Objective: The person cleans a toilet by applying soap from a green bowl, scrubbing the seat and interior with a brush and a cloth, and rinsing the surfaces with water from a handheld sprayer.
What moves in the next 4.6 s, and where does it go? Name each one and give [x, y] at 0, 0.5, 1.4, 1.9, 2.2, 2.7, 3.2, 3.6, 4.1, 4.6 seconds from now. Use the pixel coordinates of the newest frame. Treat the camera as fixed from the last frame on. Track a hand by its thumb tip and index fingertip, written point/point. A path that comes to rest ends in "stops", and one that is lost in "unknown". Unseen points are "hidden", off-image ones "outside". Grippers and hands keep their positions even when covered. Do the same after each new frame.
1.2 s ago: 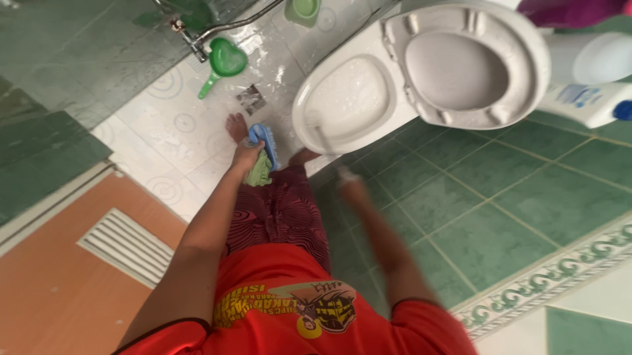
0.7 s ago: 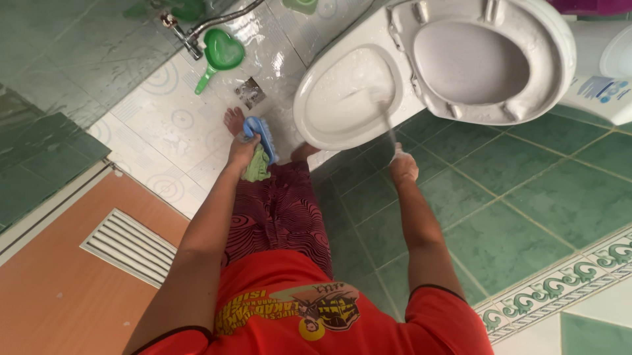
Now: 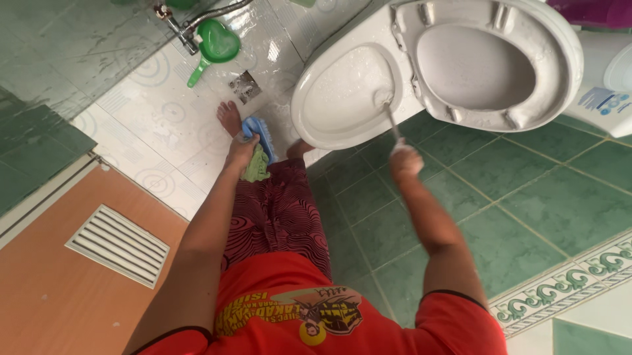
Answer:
long-handled toilet brush: [393, 124] [382, 95] [378, 102] [332, 127] [345, 118] [354, 105] [346, 117] [360, 122] [362, 145] [344, 57]
blue scrub brush and green cloth: [258, 148] [258, 148] [262, 144] [260, 148] [264, 145] [268, 151] [267, 145] [270, 144] [267, 137] [265, 121]
left hand: [258, 135]/[256, 134] [259, 135]/[256, 134] [262, 129]/[262, 130] [261, 133]/[259, 133] [266, 131]/[263, 131] [268, 138]/[268, 136] [267, 130]/[266, 130] [270, 129]/[270, 129] [267, 121]/[269, 123] [264, 105]/[265, 106]
right hand: [396, 151]/[396, 143] [388, 122]/[388, 117] [376, 125]/[377, 131] [336, 154]/[339, 147] [350, 149]/[352, 147] [343, 132]/[346, 130] [332, 146]/[336, 138] [355, 154]/[361, 143] [357, 178]/[360, 168] [345, 109]/[345, 97]

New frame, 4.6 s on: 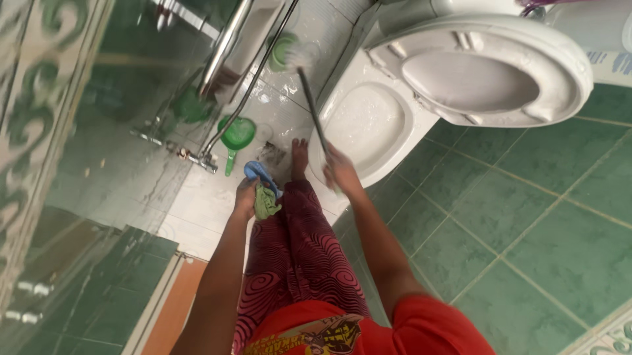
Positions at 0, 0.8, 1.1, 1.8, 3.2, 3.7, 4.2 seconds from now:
long-handled toilet brush: [313, 111] [277, 58] stops
blue scrub brush and green cloth: [264, 190] [262, 172] [271, 176] [283, 183] [204, 78] [185, 107] [196, 171]
chrome handheld sprayer: hidden hidden hidden outside outside outside [252, 176]
left hand: [258, 178]/[260, 177] [255, 162]/[256, 157] [264, 164]/[268, 158] [288, 176]/[291, 168] [206, 62]/[198, 53] [172, 85]/[194, 88] [181, 153]/[196, 152]
right hand: [330, 158]/[329, 145] [310, 87]/[310, 86] [328, 150]/[329, 140] [294, 176]/[287, 168] outside outside [251, 189]/[251, 156]

